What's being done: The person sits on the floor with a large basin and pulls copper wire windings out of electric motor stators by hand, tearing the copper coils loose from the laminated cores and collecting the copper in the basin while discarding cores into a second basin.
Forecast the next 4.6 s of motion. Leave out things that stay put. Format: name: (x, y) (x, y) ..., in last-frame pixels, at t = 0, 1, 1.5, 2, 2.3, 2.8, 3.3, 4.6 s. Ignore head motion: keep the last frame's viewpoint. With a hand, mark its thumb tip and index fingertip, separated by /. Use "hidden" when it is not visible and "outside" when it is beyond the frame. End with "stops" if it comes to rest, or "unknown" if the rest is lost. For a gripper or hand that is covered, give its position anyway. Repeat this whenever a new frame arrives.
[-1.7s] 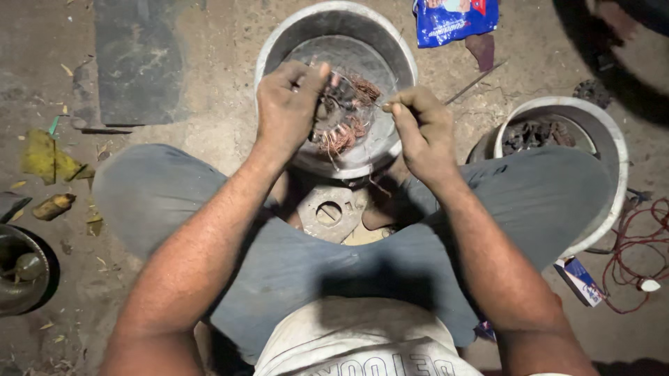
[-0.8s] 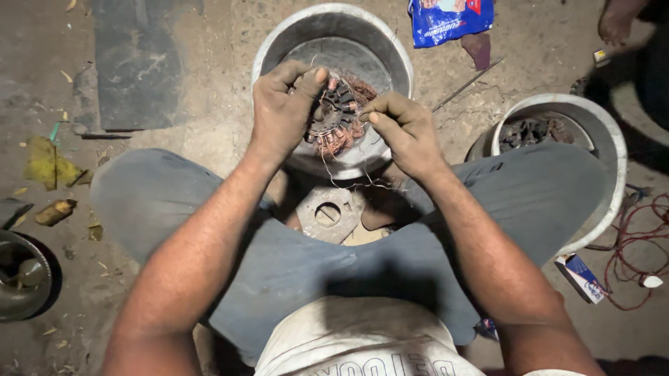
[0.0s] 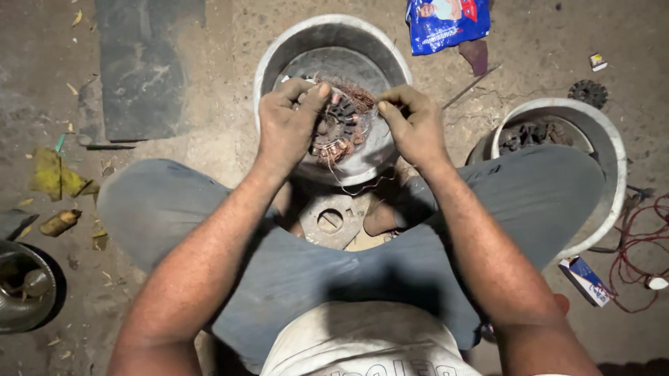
round motor stator with copper windings: (329, 124) (309, 108) (329, 126) (329, 123) (321, 116) (328, 126) (321, 116) (332, 123)
thin copper wire strand: (373, 103) (384, 103) (358, 122) (384, 102) (394, 99) (371, 109) (379, 110) (361, 118)
left hand: (325, 89)/(329, 97) (298, 60)/(302, 82) (320, 88)/(323, 103) (323, 89)/(327, 99) (309, 79)/(315, 94) (323, 91)/(326, 103) (314, 76)/(317, 89) (332, 97)/(325, 98)
right hand: (384, 104)/(383, 94) (402, 106)/(398, 107) (362, 125)/(357, 111) (404, 102)/(401, 99) (406, 94)/(402, 92) (385, 112)/(385, 111) (399, 112)/(399, 109) (372, 125)/(369, 117)

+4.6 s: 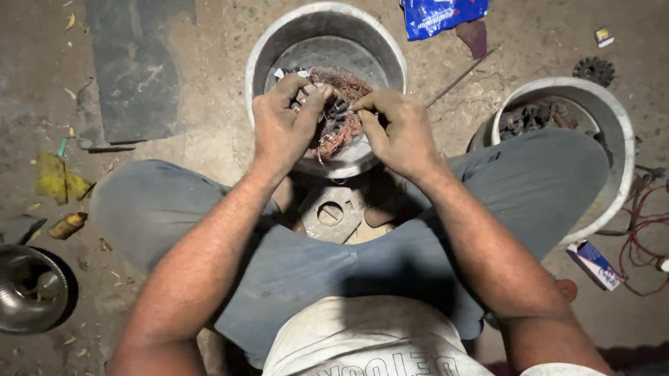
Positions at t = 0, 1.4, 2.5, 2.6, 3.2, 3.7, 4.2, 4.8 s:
round motor stator with copper windings: (323, 115) (319, 119) (316, 109) (303, 99) (322, 117) (320, 114) (315, 104) (314, 113)
thin copper wire strand: (352, 109) (349, 115) (384, 88) (370, 106) (347, 117) (361, 111) (368, 103) (345, 115)
left hand: (321, 88)/(314, 89) (310, 82)/(313, 94) (309, 76)/(305, 86) (295, 63)/(289, 71) (319, 87)/(310, 91) (311, 87)/(314, 93) (310, 73)/(306, 78) (307, 78)/(309, 89)
right hand: (364, 115)/(361, 107) (360, 123)/(355, 109) (396, 92)/(394, 91) (389, 105)/(389, 103) (357, 121)/(355, 116) (371, 113)/(368, 113) (385, 107)/(382, 107) (358, 123)/(352, 106)

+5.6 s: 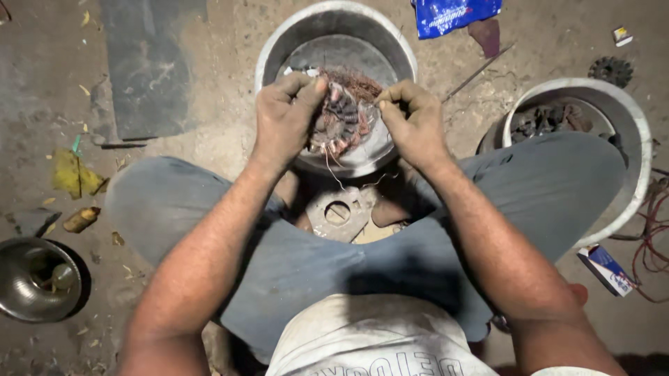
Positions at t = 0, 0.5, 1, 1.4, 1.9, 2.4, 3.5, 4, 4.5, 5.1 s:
round motor stator with copper windings: (331, 118) (327, 115) (331, 122) (331, 113) (338, 125) (326, 113) (322, 110) (326, 117) (334, 121) (323, 105)
thin copper wire strand: (374, 102) (380, 91) (360, 110) (366, 111) (367, 110) (368, 109) (374, 103) (368, 107) (361, 111) (362, 110)
left hand: (323, 81)/(327, 94) (310, 69)/(317, 89) (324, 82)/(327, 100) (321, 76)/(327, 90) (336, 92)/(334, 106) (316, 81)/(319, 96) (314, 74)/(317, 91) (322, 82)/(326, 97) (325, 85)/(326, 99) (311, 72)/(318, 89)
right hand: (381, 104)/(380, 102) (396, 93)/(394, 81) (371, 115)/(365, 110) (376, 111)/(370, 108) (379, 118)/(370, 98) (380, 111)/(377, 109) (389, 105)/(384, 102) (399, 96)/(399, 73) (372, 114)/(370, 108) (372, 111)/(370, 108)

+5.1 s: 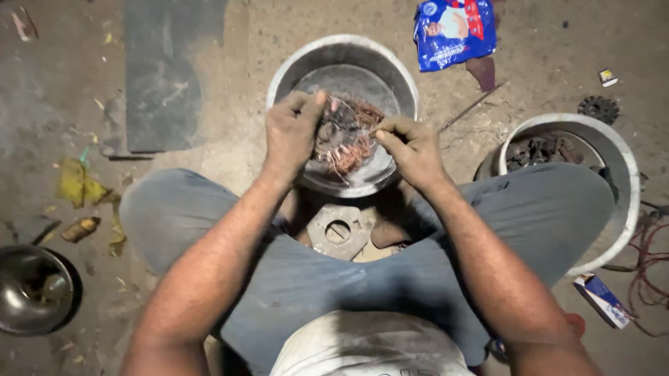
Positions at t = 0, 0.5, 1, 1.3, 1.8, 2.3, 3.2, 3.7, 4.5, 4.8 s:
round motor stator with copper windings: (331, 126) (337, 135) (341, 131) (342, 142) (339, 139) (326, 125) (333, 126) (352, 149) (356, 149) (362, 146)
thin copper wire strand: (367, 133) (364, 135) (373, 131) (380, 127) (375, 134) (368, 141) (375, 137) hidden hidden hidden
left hand: (322, 96)/(327, 112) (332, 100)/(334, 110) (330, 100)/(336, 112) (337, 108)/(339, 125) (331, 101)/(337, 116) (317, 97)/(321, 112) (323, 97)/(329, 110) (357, 116)/(358, 127) (364, 146)/(366, 119) (368, 155)/(369, 121)
right hand: (377, 134)/(375, 132) (371, 138)/(370, 130) (378, 132)/(378, 137) (387, 129)/(387, 132) (395, 124)/(398, 105) (386, 145)/(384, 139) (381, 140)/(382, 131) (371, 136)/(378, 122) (382, 131)/(380, 116) (385, 128)/(383, 121)

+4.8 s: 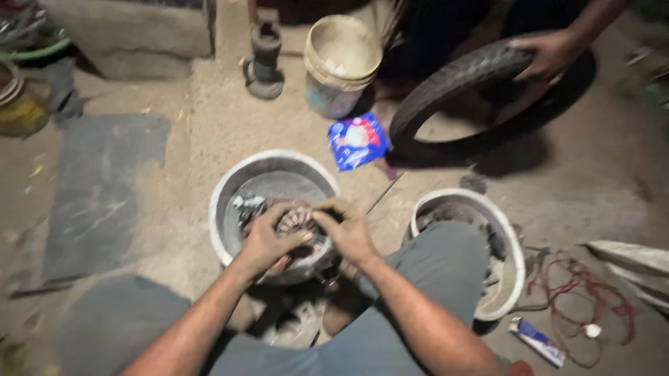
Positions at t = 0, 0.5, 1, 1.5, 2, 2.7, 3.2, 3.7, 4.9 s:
round motor stator with copper windings: (299, 232) (295, 237) (269, 211) (263, 201) (258, 198) (251, 192) (236, 190) (257, 203) (255, 202)
left hand: (306, 239)/(302, 212) (293, 216)/(295, 209) (252, 182)/(262, 183) (267, 193)/(258, 182) (259, 192)/(251, 185) (246, 181)/(245, 180) (236, 178)/(231, 176) (254, 193)/(250, 190) (252, 193)/(246, 190)
right hand: (316, 215)/(313, 210) (320, 213)/(323, 198) (291, 226)/(295, 198) (295, 215)/(294, 191) (297, 212)/(295, 210) (296, 202)/(291, 200) (318, 209)/(313, 206) (294, 216)/(291, 199) (301, 212)/(298, 194)

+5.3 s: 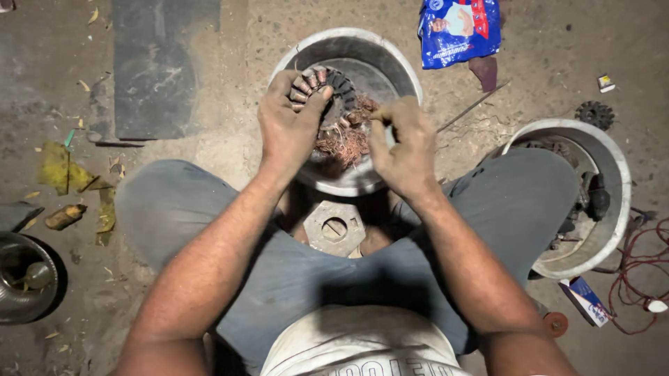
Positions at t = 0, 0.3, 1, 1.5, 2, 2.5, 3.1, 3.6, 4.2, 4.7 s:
round motor stator with copper windings: (323, 99) (316, 97) (326, 105) (325, 101) (295, 80) (335, 106) (322, 96) (330, 102) (320, 97) (322, 97)
thin copper wire strand: (367, 118) (385, 108) (359, 118) (374, 120) (384, 125) (364, 123) (376, 122) (381, 115) (388, 107) hidden
left hand: (325, 91)/(314, 85) (315, 83)/(306, 74) (327, 96)/(319, 87) (326, 88)/(319, 86) (297, 68)/(292, 64) (337, 93)/(331, 86) (327, 82)/(316, 79) (331, 91)/(324, 82) (321, 86)/(310, 79) (323, 87)/(313, 81)
right hand: (382, 126)/(382, 122) (397, 107)/(398, 107) (367, 119)/(366, 110) (383, 123)/(382, 124) (398, 128)/(397, 126) (370, 124)/(369, 119) (389, 125)/(388, 121) (371, 132)/(370, 110) (408, 113)/(403, 110) (368, 135)/(370, 115)

